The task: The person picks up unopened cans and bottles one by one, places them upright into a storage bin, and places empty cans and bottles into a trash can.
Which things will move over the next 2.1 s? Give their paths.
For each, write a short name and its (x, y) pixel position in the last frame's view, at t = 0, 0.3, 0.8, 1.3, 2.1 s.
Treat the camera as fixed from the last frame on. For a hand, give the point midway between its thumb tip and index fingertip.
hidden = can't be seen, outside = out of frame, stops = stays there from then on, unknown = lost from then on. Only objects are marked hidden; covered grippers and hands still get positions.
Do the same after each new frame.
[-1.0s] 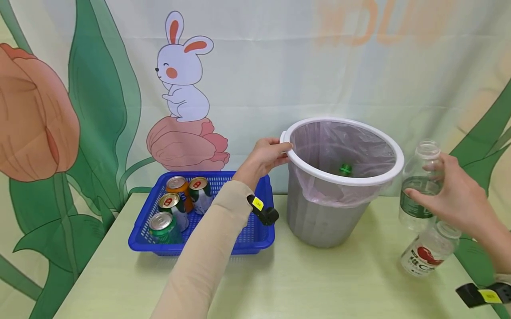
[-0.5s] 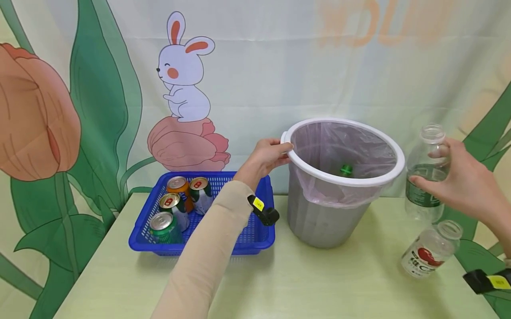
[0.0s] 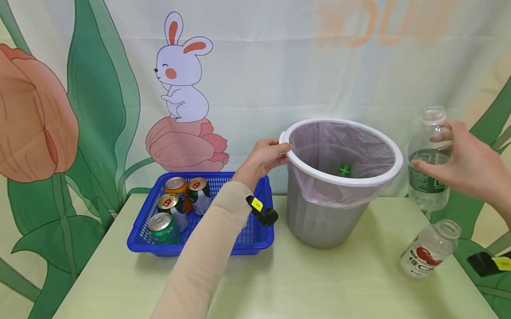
clear plastic bottle with green label: (429, 162) (429, 154) (421, 139) (420, 123) (395, 113)
right hand: (399, 147) (399, 138) (388, 121) (386, 108) (365, 98)

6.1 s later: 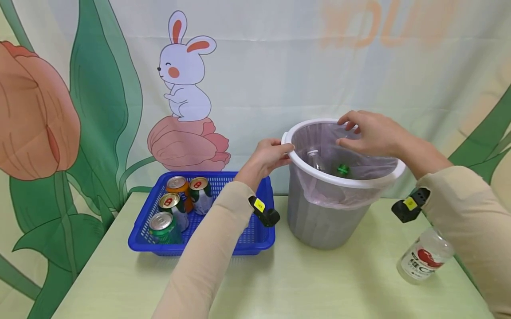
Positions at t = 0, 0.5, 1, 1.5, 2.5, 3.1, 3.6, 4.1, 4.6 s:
right hand: (324, 138) (334, 147) (340, 159) (347, 170) (367, 193) (386, 204) (409, 211) (428, 222) (431, 231)

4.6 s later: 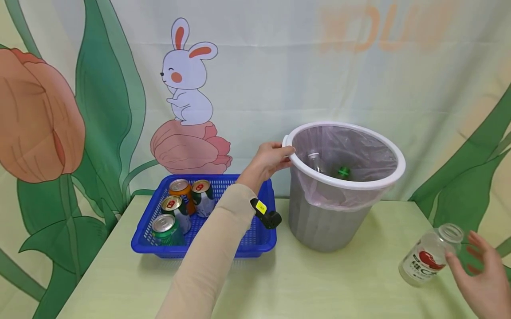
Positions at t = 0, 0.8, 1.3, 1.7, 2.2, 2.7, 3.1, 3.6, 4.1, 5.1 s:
clear bottle with red and white label: (429, 256) (429, 256) (429, 255) (428, 256) (430, 256) (429, 255) (428, 254) (428, 254) (428, 251) (429, 233)
right hand: (432, 232) (426, 240) (415, 239) (410, 238) (403, 242) (406, 243) (406, 243) (405, 243) (402, 241) (394, 226)

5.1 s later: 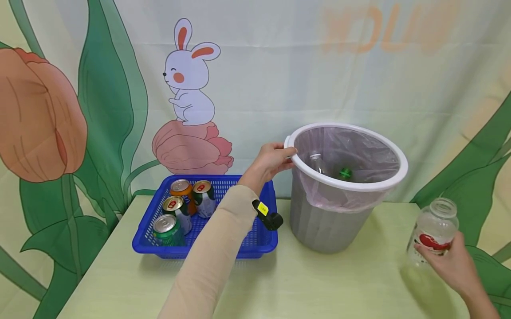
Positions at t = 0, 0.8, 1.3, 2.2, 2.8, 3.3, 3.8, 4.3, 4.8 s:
clear bottle with red and white label: (432, 235) (432, 221) (436, 209) (439, 187) (437, 171) (434, 160) (426, 145) (417, 130) (405, 118)
right hand: (396, 227) (395, 216) (397, 205) (397, 187) (394, 175) (394, 166) (388, 157) (383, 146) (373, 138)

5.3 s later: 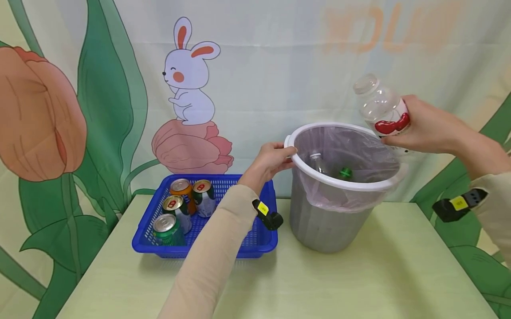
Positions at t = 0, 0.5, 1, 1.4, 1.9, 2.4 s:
clear bottle with red and white label: (385, 114) (368, 122) (351, 133) (349, 136) (344, 151) hidden
right hand: (358, 134) (348, 136) (336, 144) (334, 146) stops

